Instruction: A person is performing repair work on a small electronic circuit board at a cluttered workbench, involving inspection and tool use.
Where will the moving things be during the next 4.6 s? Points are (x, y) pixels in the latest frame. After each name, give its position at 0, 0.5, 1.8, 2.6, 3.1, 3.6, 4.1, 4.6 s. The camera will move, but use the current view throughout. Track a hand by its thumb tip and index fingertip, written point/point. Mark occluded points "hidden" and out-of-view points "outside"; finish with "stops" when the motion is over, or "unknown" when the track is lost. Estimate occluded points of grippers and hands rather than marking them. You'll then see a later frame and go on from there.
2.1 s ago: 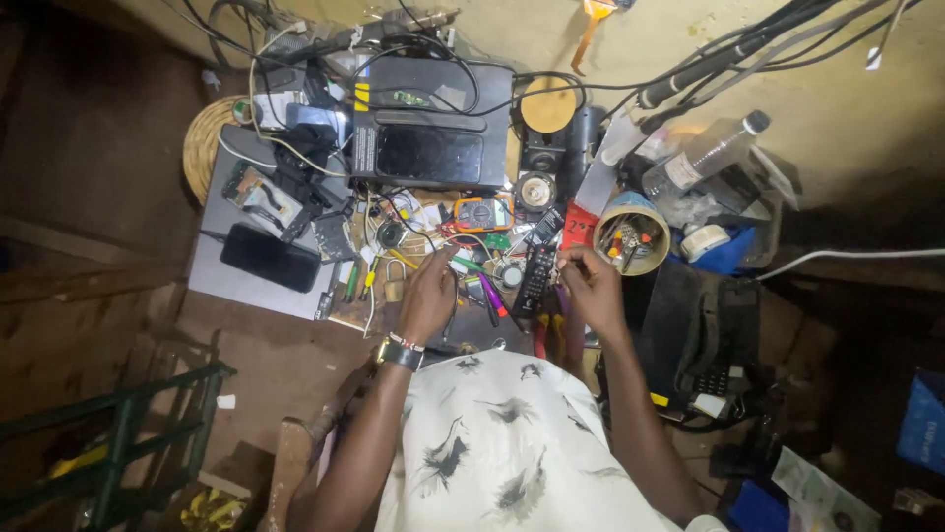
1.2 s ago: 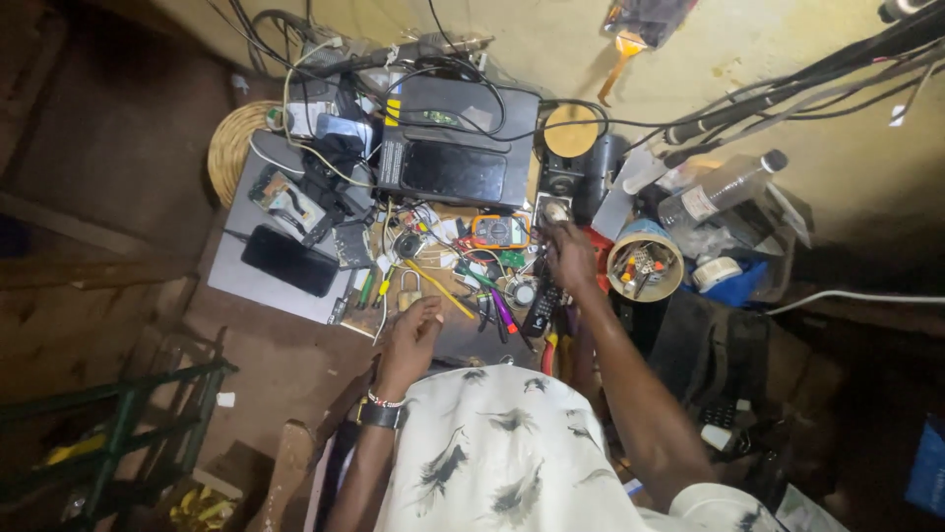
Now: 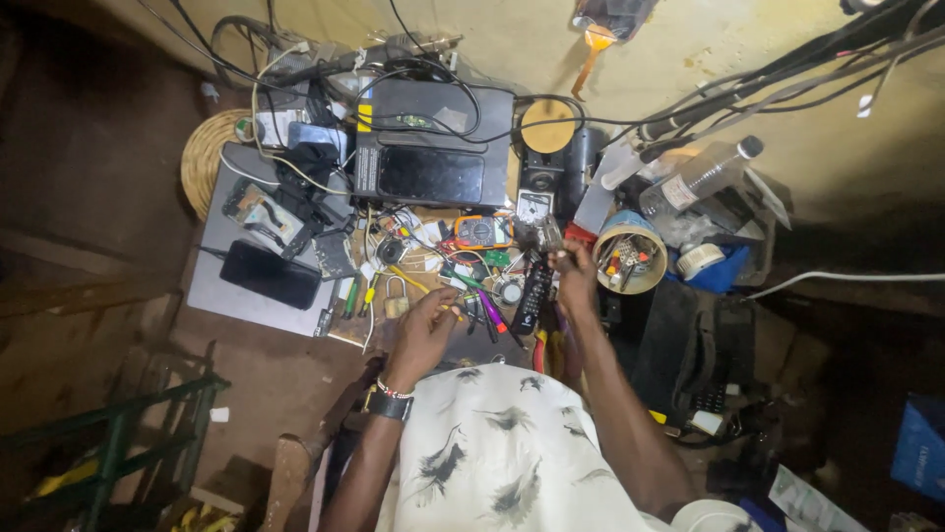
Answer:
green circuit board: (498, 259) (498, 259) (498, 259) (498, 259) (498, 259) (492, 262) (504, 271) (555, 277)
round solder wire spool: (546, 238) (541, 265) (534, 271) (535, 205) stops
metal nail clipper: hidden hidden (469, 284) (430, 298) (430, 297) (417, 305) (425, 302) (432, 302)
left hand: (454, 311)/(455, 293) (479, 316)/(478, 292) (489, 293)/(483, 298) (455, 303)/(444, 308) (455, 303)/(446, 309) (444, 307)/(435, 312) (452, 304)/(443, 310) (453, 308)/(447, 301)
right hand: (559, 253)/(560, 240) (563, 282)/(562, 274) (556, 284)/(552, 273) (538, 223)/(536, 215) (536, 271)/(531, 267) (494, 286)/(485, 273) (507, 287)/(497, 275) (552, 295)/(555, 283)

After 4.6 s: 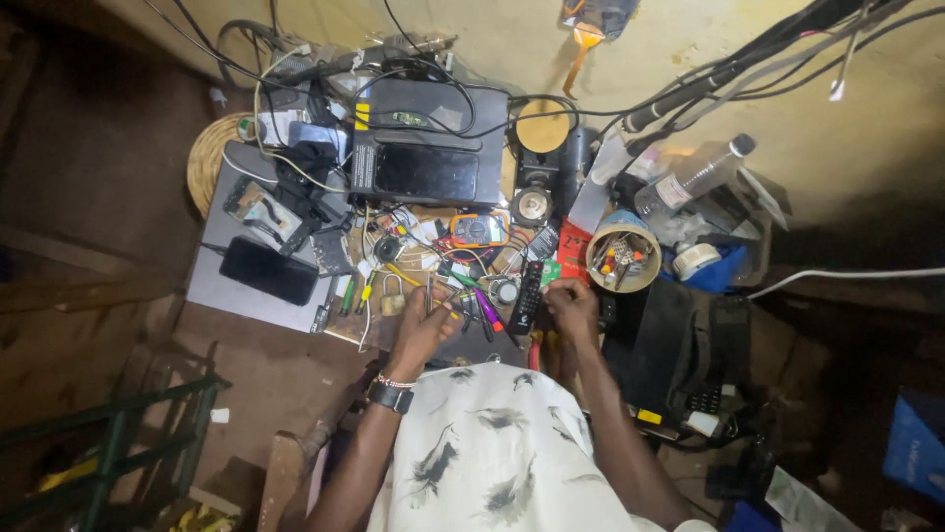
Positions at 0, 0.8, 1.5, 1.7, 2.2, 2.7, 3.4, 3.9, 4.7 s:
green circuit board: (549, 273) (500, 327) (463, 401) (458, 425) (455, 453) (453, 471) (451, 494) (453, 483) (445, 478)
metal nail clipper: (428, 297) (414, 321) (427, 359) (426, 374) (424, 392) (427, 398) (426, 404) (429, 403) (419, 409)
left hand: (448, 303)/(443, 297) (432, 330)/(434, 332) (455, 374)/(453, 359) (453, 393)/(451, 374) (455, 409)/(451, 393) (455, 417)/(455, 399) (458, 426)/(458, 405) (464, 422)/(461, 401) (456, 431)/(451, 400)
right hand: (549, 294)/(552, 283) (507, 326)/(508, 308) (504, 361)/(499, 366) (505, 374)/(500, 354) (497, 398)/(498, 376) (500, 407)/(504, 384) (491, 431)/(491, 374) (490, 426)/(495, 373) (487, 437)/(497, 392)

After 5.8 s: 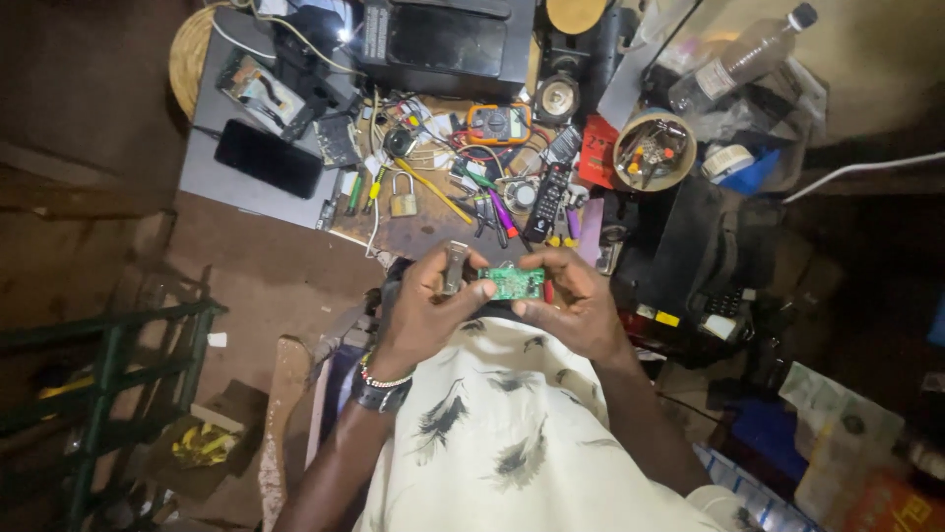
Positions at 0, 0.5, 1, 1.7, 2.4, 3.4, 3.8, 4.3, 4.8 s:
green circuit board: (512, 282) (483, 270) (473, 270) (477, 264) (482, 235) (465, 187) (481, 168) stops
metal nail clipper: (453, 267) (424, 252) (418, 256) (423, 249) (427, 223) (412, 189) (428, 168) (427, 158) (431, 161)
clear plastic bottle with dark cap: (735, 64) (735, 64) (735, 64) (735, 64) (735, 64) (735, 64) (735, 64) (762, 68) (775, 76)
left hand: (493, 285)/(482, 265) (458, 266)/(451, 255) (452, 271)/(446, 260) (457, 265)/(449, 259) (462, 228)/(454, 223) (445, 192)/(436, 184) (456, 168)/(452, 162) (457, 157)/(452, 152) (457, 165)/(453, 159)
right hand: (514, 307)/(524, 257) (523, 283)/(521, 239) (501, 295)/(499, 258) (513, 277)/(509, 247) (603, 218)/(603, 187) (643, 68)/(653, 54) (645, 89)/(659, 69) (658, 73)/(666, 67) (665, 65)/(680, 66)

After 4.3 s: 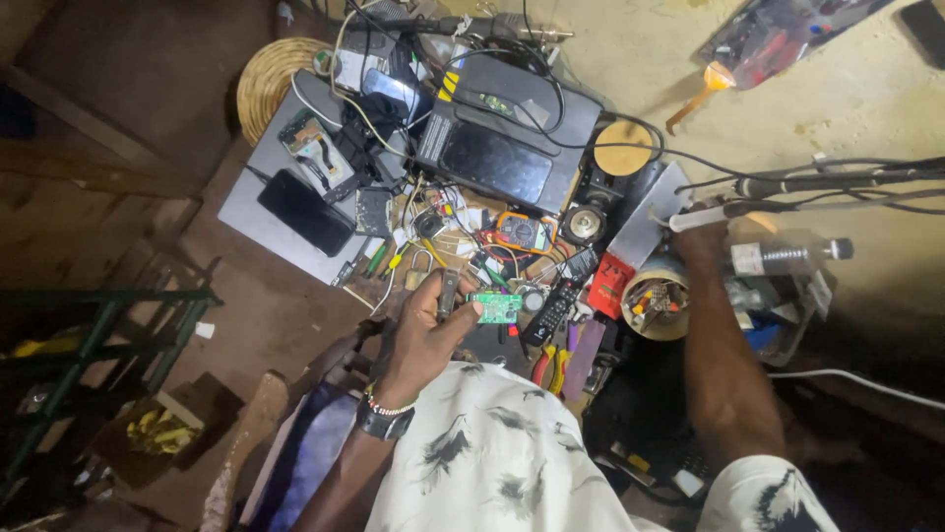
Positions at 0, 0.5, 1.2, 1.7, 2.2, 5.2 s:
green circuit board: (495, 307) (498, 311) (511, 308) (515, 308) (508, 309) (500, 326)
metal nail clipper: (447, 293) (451, 295) (465, 290) (469, 289) (460, 294) (456, 306)
bubble wrap pouch: (650, 219) (647, 212) (640, 221) (601, 234) stops
clear plastic bottle with dark cap: (778, 257) (791, 255) (797, 272) (739, 281) stops
left hand: (475, 301)/(473, 290) (474, 307)/(471, 296) (489, 302)/(486, 292) (497, 307)/(492, 297) (489, 309)/(484, 298) (482, 320)/(475, 317)
right hand: (683, 218)/(692, 214) (693, 206)/(706, 210) (742, 213)/(750, 211) (671, 206)/(678, 200) (667, 189)/(673, 196) (701, 479)/(722, 469)

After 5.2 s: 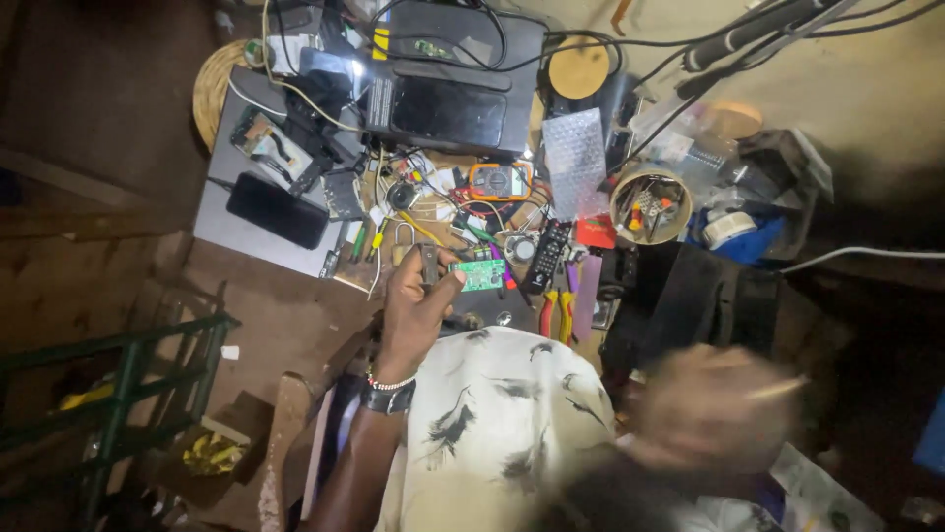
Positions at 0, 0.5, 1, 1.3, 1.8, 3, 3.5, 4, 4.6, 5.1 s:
green circuit board: (478, 275) (473, 278) (474, 279) (477, 283) (499, 283) (520, 340) (483, 334) (504, 306) (546, 253) (535, 261)
metal nail clipper: (430, 265) (424, 269) (424, 269) (427, 273) (447, 278) (363, 333) (391, 333) (398, 334) (404, 331) (411, 331)
dark cloth: (635, 491) (769, 475) (713, 261) (779, 166) (709, 125) stops
left hand: (459, 273)/(451, 272) (454, 273)/(447, 272) (457, 276)/(448, 270) (457, 281)/(451, 274) (479, 286)/(470, 275) (385, 338)/(385, 327) (406, 348)/(407, 324) (416, 350)/(412, 331) (425, 344)/(417, 323) (430, 343)/(424, 321)
right hand: (701, 378)/(720, 363) (882, 410)/(839, 432) (749, 237)/(781, 228) (818, 182)/(816, 188) (525, 277)/(514, 255) (503, 311)/(497, 307) (470, 300)/(465, 300) (502, 281)/(499, 279) (585, 226)/(556, 223) (544, 241)/(541, 239)

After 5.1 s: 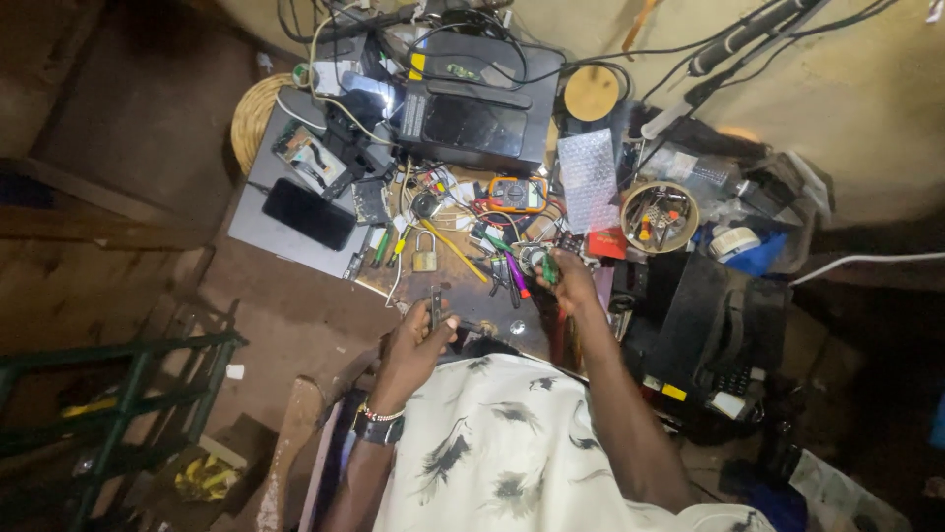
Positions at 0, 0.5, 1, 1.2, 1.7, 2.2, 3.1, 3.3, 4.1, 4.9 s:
green circuit board: (549, 269) (532, 295) hidden hidden hidden (540, 321) stops
metal nail clipper: (436, 310) (442, 300) (447, 300) (443, 300) (481, 315) (673, 237) hidden hidden hidden hidden
left hand: (454, 320)/(447, 304) (459, 310)/(448, 303) (462, 304)/(452, 311) (462, 308)/(453, 312) (490, 324)/(484, 310) (470, 303)/(466, 301) (459, 306)/(456, 305) (457, 305)/(454, 303) (472, 272)/(469, 272) (479, 274)/(476, 274)
right hand: (557, 251)/(555, 250) (527, 294)/(527, 284) (526, 324)/(524, 307) (520, 319)/(518, 306) (481, 324)/(480, 304) (660, 231)/(679, 228) (691, 224)/(692, 228) (682, 216)/(688, 221) (736, 123)/(751, 120) (691, 199)/(690, 201)

